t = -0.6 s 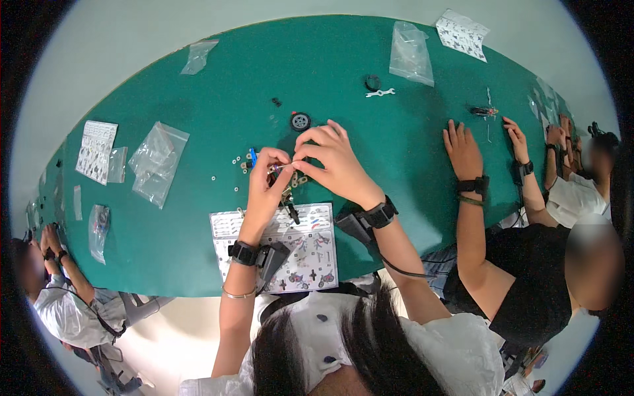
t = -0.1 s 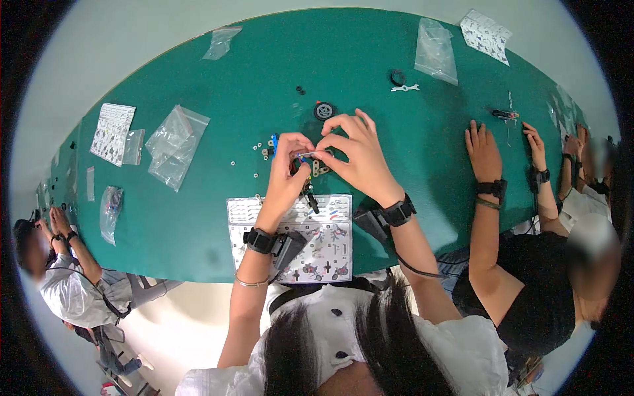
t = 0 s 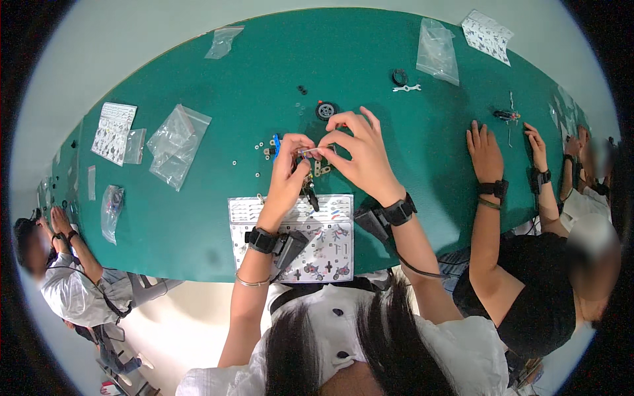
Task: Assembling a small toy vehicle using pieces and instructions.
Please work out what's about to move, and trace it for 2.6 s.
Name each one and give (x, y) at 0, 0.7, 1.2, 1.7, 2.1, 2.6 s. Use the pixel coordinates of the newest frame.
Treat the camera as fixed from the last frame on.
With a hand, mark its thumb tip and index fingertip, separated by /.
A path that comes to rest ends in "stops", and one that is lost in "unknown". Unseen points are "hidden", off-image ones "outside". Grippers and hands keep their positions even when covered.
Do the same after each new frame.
left hand: (307, 163)/(309, 143) (308, 151)/(309, 143) stops

